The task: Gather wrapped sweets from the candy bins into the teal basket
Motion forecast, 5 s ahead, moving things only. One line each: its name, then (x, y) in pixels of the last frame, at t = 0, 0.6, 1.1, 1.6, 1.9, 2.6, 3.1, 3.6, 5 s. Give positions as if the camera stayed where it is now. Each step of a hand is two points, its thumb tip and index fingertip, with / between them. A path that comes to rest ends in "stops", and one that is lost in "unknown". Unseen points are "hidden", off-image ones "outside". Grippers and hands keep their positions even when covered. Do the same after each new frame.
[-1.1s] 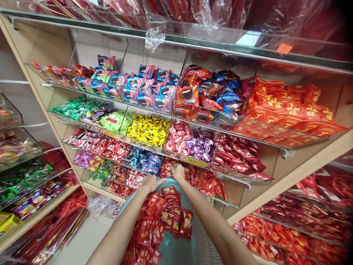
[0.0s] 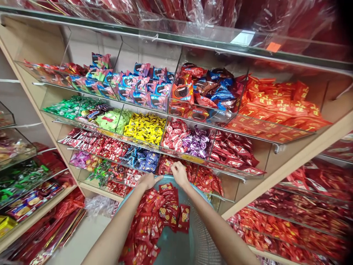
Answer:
right hand: (172, 166)/(172, 172) (178, 204)/(180, 209) (178, 211)/(180, 215) (179, 207)/(180, 212) (183, 202)/(185, 207) (185, 199)/(184, 201) (185, 224)/(182, 205) (169, 232)/(170, 209) (185, 172)/(183, 174)

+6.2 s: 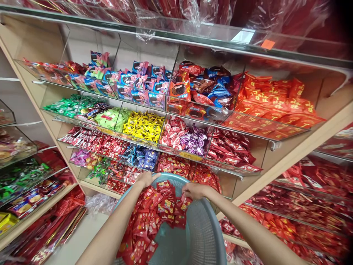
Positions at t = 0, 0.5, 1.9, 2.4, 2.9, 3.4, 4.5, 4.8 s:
right hand: (186, 195)/(187, 199) (178, 190)/(177, 187) (187, 178)/(177, 169) (185, 177)/(178, 171) (183, 173)/(180, 173) (186, 172)/(183, 173) (182, 188)/(179, 184) (181, 196)/(177, 186)

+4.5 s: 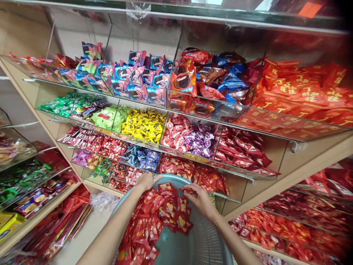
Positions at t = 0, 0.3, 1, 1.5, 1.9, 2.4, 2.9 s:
right hand: (186, 193)/(183, 188) (186, 201)/(180, 190) (181, 219)/(183, 211) (177, 249)/(181, 238) (176, 249)/(177, 240) (178, 194)/(186, 197) (176, 205)/(178, 197)

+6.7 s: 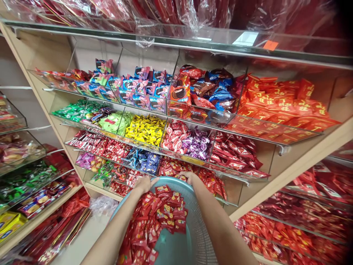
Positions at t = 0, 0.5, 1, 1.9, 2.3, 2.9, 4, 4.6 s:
handful of red wrapped sweets: hidden hidden hidden (180, 203) (185, 200) (183, 185) hidden hidden
right hand: (177, 174)/(178, 176) (176, 170)/(176, 172) (179, 171)/(179, 171) (179, 197)/(175, 187) (186, 189)/(181, 193) (179, 186)/(184, 179) (175, 201)/(175, 197) (175, 188)/(179, 185)

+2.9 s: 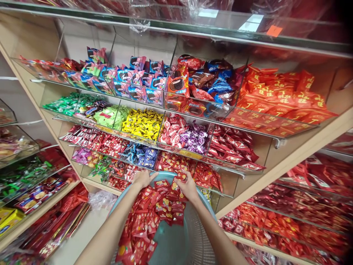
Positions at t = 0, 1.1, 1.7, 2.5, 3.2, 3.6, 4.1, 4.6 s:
teal plastic basket: (164, 225) (164, 226) (164, 226) (164, 226) (163, 224) (162, 221) (161, 217) (161, 217)
right hand: (176, 180)/(181, 173) (173, 194)/(173, 190) (172, 182)/(176, 179) (170, 203)/(168, 208) (173, 195)/(169, 196) (173, 190)/(172, 187) (166, 175)/(168, 173) (166, 175)/(165, 177)

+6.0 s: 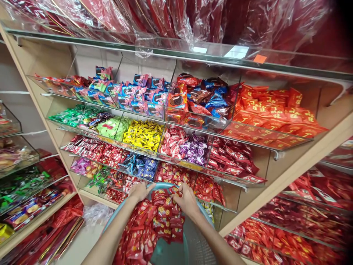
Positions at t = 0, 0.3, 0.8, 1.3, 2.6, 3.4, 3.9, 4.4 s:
right hand: (176, 194)/(180, 191) (174, 198)/(178, 194) (174, 199)/(177, 194) (165, 202)/(173, 193) (183, 176)/(186, 170) (177, 174)/(181, 173) (174, 175)/(180, 174) (174, 174)/(180, 172)

